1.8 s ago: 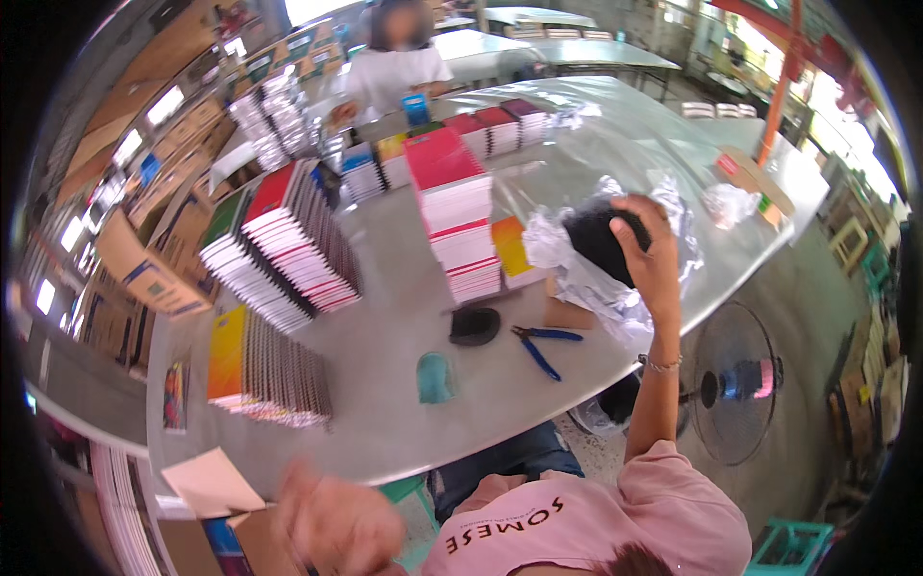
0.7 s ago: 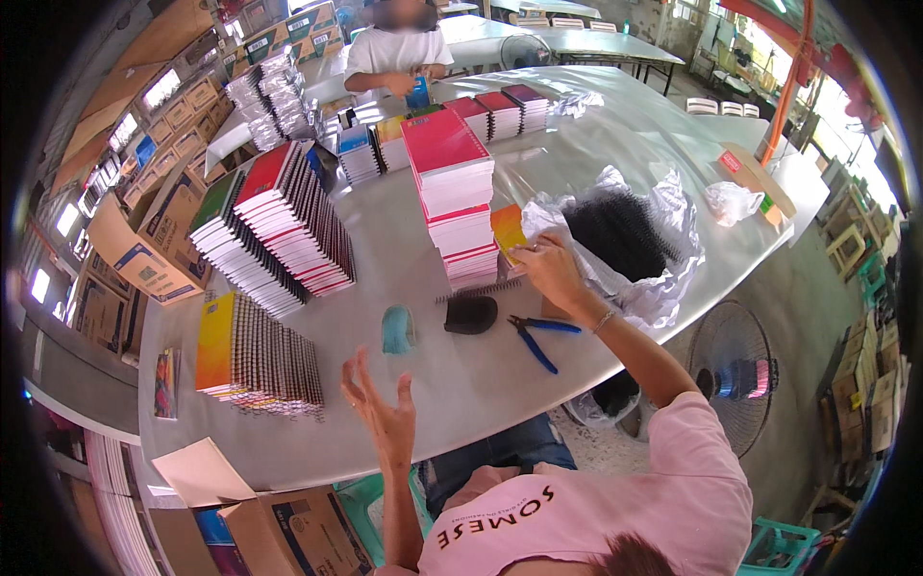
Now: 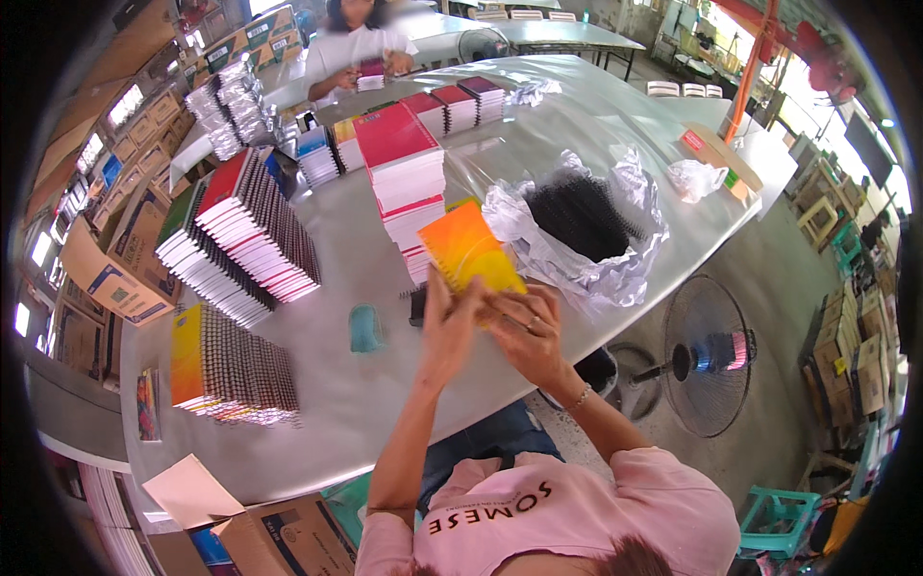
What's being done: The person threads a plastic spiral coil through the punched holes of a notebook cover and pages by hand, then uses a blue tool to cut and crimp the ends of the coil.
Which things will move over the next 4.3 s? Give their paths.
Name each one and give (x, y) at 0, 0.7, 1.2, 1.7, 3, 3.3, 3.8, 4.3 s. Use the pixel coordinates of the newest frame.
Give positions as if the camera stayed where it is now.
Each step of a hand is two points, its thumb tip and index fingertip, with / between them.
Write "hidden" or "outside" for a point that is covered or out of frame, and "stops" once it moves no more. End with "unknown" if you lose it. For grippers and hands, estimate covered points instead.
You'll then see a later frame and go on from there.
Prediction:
teal rubber pad: (366, 330) (366, 330) (366, 330) (366, 330) (366, 330) (366, 330) (408, 382) (424, 376)
yellow-orange notebook: (470, 252) (400, 390) (392, 399) (393, 391) (387, 383) (370, 400) (372, 400) (378, 401)
black spiral coil: hidden hidden (596, 168) (456, 359) (432, 359) (452, 391) (452, 393) (462, 400)
left hand: (474, 278)/(453, 247) (394, 400)/(394, 384) (437, 389)/(400, 383) (439, 382)/(403, 379) (412, 378)/(368, 377) (398, 401)/(346, 389) (406, 403)/(347, 387) (409, 405)/(352, 385)
right hand: (498, 318)/(490, 307) (623, 231)/(627, 227) (631, 210)/(632, 202) (454, 371)/(449, 354) (427, 368)/(426, 358) (390, 348)/(382, 321) (441, 388)/(411, 372) (441, 404)/(421, 374)

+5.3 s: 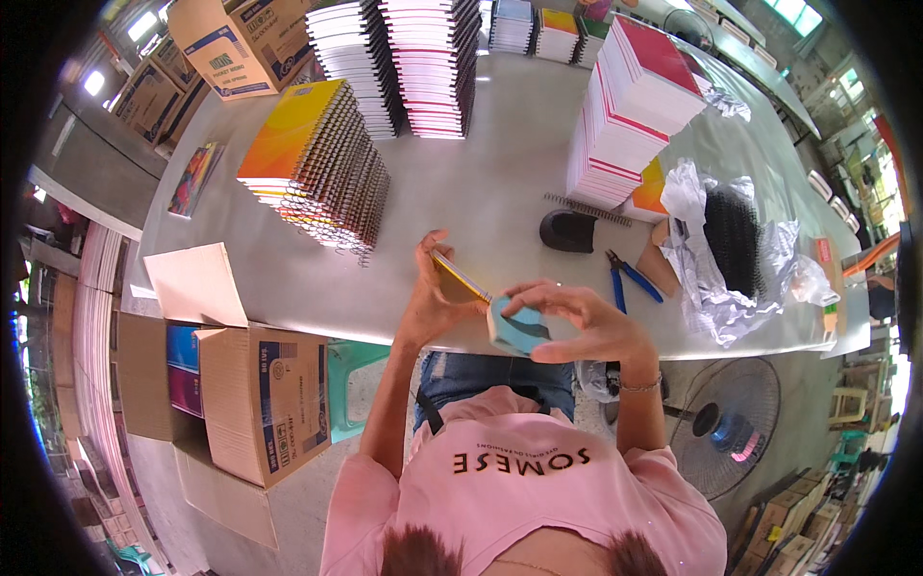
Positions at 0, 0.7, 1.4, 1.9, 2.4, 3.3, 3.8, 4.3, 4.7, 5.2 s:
teal rubber pad: (519, 328) (506, 303) (497, 295) (505, 271) (511, 270) (519, 257) stops
blue-handled cutting pliers: (626, 276) (626, 276) (626, 276) (626, 276) (626, 276) (499, 330) (483, 334) (495, 349) (590, 295) (634, 277)
yellow-orange notebook: (463, 281) (467, 286) (474, 293) (484, 296) (495, 296) (515, 298) (515, 291) (516, 286) (471, 272) (276, 121)
black spiral coil: (486, 297) (530, 332) (511, 323) (498, 303) (503, 294) (522, 287) (521, 278) (519, 270) (467, 240) (241, 114)
left hand: (494, 314)/(442, 235) (487, 308)/(448, 236) (496, 324)/(461, 245) (494, 318)/(465, 239) (501, 309)/(467, 242) (473, 297)/(477, 284) (463, 301)/(471, 286) (460, 300)/(469, 282) (417, 288)/(415, 276) (230, 136)/(229, 146)
right hand: (532, 354)/(509, 310) (517, 326)/(501, 289) (503, 314)/(491, 286) (501, 291)/(505, 260) (508, 285)/(513, 256) (494, 355)/(504, 310) (482, 357)/(491, 314) (501, 350)/(483, 326) (588, 315)/(595, 278) (639, 261)/(641, 250)

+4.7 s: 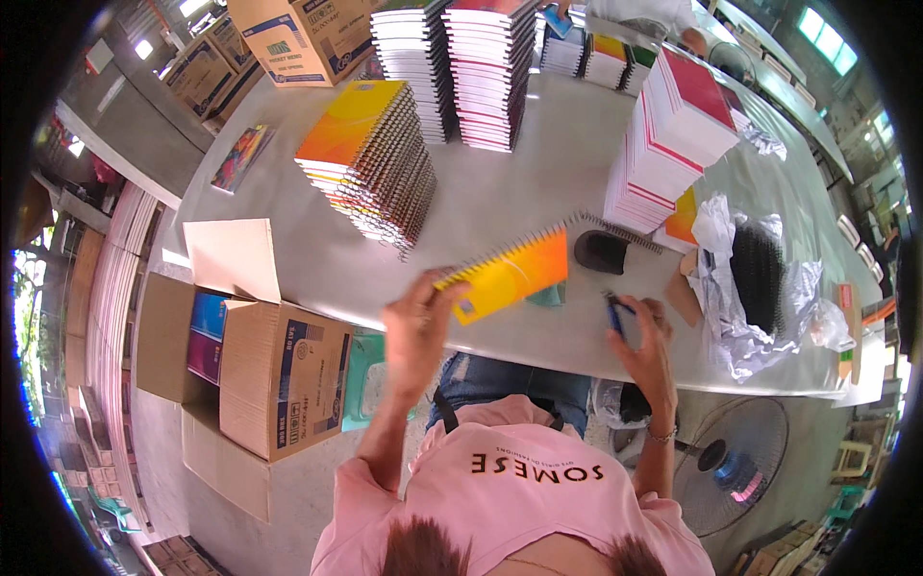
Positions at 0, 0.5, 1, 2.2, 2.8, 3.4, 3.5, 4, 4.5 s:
blue-handled cutting pliers: (616, 315) (659, 303) stops
yellow-orange notebook: (508, 276) (343, 111) (379, 106) stops
yellow-orange notebook: (682, 219) (682, 219) (682, 219) (687, 304) (606, 305) (501, 296) (502, 296) (511, 305) (501, 299)
black spiral coil: (508, 248) (306, 100) hidden hidden hidden hidden hidden hidden hidden
left hand: (455, 285)/(454, 275) (294, 119)/(291, 129) (296, 137)/(298, 142) (676, 314)/(692, 259) (568, 287)/(581, 254) (466, 294)/(491, 268) (467, 296)/(487, 268) (536, 310)/(511, 277) (531, 296)/(504, 284)
right hand: (612, 335)/(622, 300) (666, 287)/(669, 277) (715, 185)/(714, 177) (696, 310)/(698, 267) (622, 320)/(626, 297) (728, 248)/(742, 240) (722, 245)/(739, 237) (727, 264)/(735, 262) (731, 284)/(737, 279)

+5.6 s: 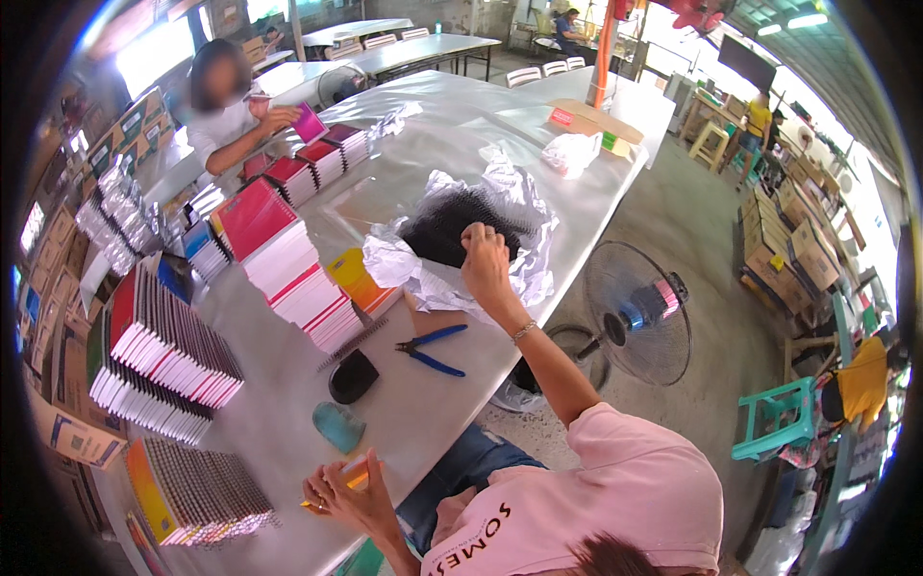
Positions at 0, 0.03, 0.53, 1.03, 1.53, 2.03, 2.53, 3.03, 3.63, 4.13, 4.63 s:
black spiral coil: hidden hidden (463, 298) (411, 417) (399, 421) (397, 418) (394, 421) (386, 428) (382, 426) (395, 421) (395, 414)
right hand: (469, 242)/(468, 237) (471, 239)/(469, 234) (471, 291)/(472, 250) (384, 440)/(370, 432) (388, 444)/(377, 438) (380, 444)/(373, 433) (384, 445)/(375, 438) (385, 443)/(374, 434) (387, 436)/(362, 428) (382, 441)/(371, 430) (385, 438)/(371, 430)

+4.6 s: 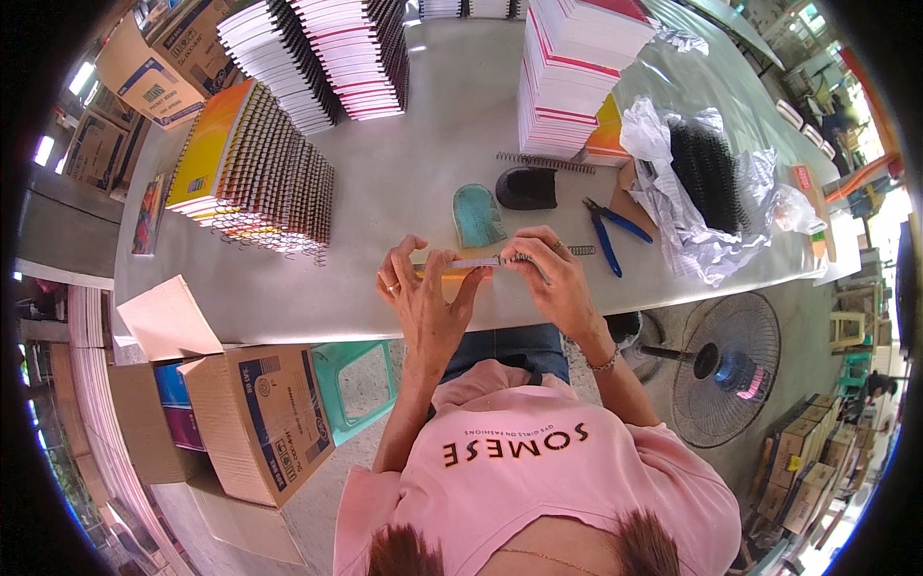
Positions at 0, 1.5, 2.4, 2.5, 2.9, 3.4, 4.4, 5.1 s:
teal rubber pad: (479, 216) (474, 217) (506, 254) (507, 266) (487, 277) (475, 318) (484, 247) (488, 233)
blue-handled cutting pliers: (609, 228) (609, 228) (609, 228) (609, 228) (609, 228) (609, 228) (609, 228) (580, 260)
yellow-orange notebook: (451, 268) (421, 277) (430, 277) (433, 278) (434, 279) (423, 275) (459, 283) (475, 274)
black spiral coil: (544, 253) (520, 298) (515, 304) (520, 299) (492, 292) (459, 278) (484, 273) (484, 246)
left hand: (483, 272)/(453, 259) (455, 288)/(392, 244) (472, 296)/(394, 221) (473, 295)/(398, 220) (471, 294)/(409, 222) (474, 301)/(423, 227) (475, 283)/(432, 232) (451, 268)/(444, 261)
right hand: (511, 266)/(510, 248) (484, 245)/(473, 206) (510, 280)/(508, 232) (539, 288)/(511, 249) (513, 299)/(489, 261) (496, 334)/(474, 282) (497, 269)/(496, 230) (560, 287)/(582, 231)

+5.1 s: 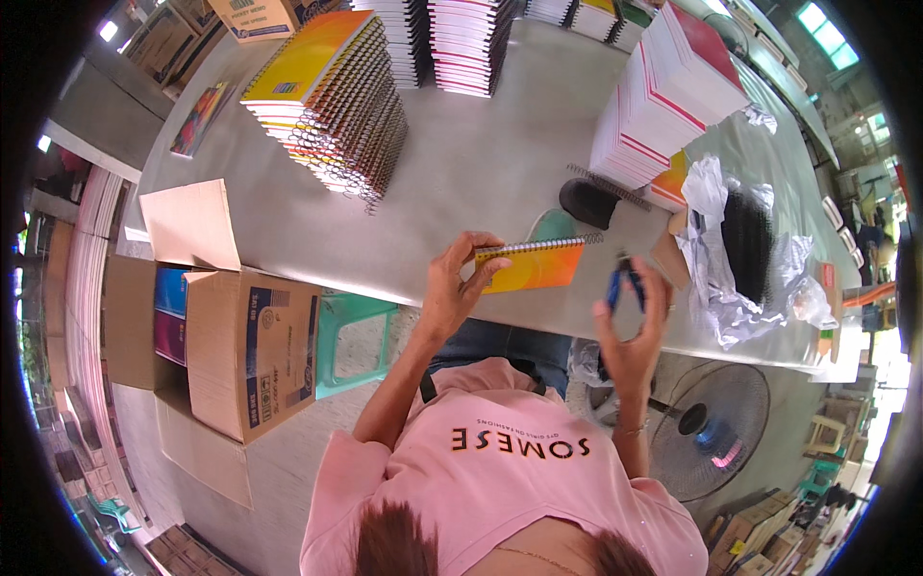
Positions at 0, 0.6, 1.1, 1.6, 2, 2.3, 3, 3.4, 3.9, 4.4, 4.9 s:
blue-handled cutting pliers: (626, 284) (515, 302) (529, 318) (628, 254) (629, 255) (627, 256) (636, 260) stops
yellow-orange notebook: (531, 266) (534, 262) (537, 262) (303, 2) (287, 43) (305, 80) (286, 66) (306, 43) stops
yellow-orange notebook: (671, 176) (671, 176) (671, 176) (671, 176) (671, 176) (671, 176) (671, 176) (638, 147) (788, 166) (624, 257) (528, 273)
black spiral coil: (538, 245) (537, 242) (531, 245) outside (318, 28) (340, 71) hidden hidden hidden hidden hidden
left hand: (500, 255)/(495, 247) (487, 265)/(496, 249) (497, 270)/(497, 253) (218, 12)/outside outside (370, 16)/(381, 36) (348, 1)/(363, 4) (484, 334)/(487, 287) (606, 246)/(643, 214) (577, 239)/(596, 215) (499, 260)/(517, 230)
right hand: (598, 304)/(634, 259) (505, 326)/(515, 277) (548, 311)/(517, 301) (617, 268)/(634, 246) (617, 270)/(634, 248) (616, 272)/(632, 251) (670, 126)/(671, 121) (635, 143)/(656, 134) (750, 150)/(770, 153) (614, 271)/(629, 247) (538, 275)/(543, 257)

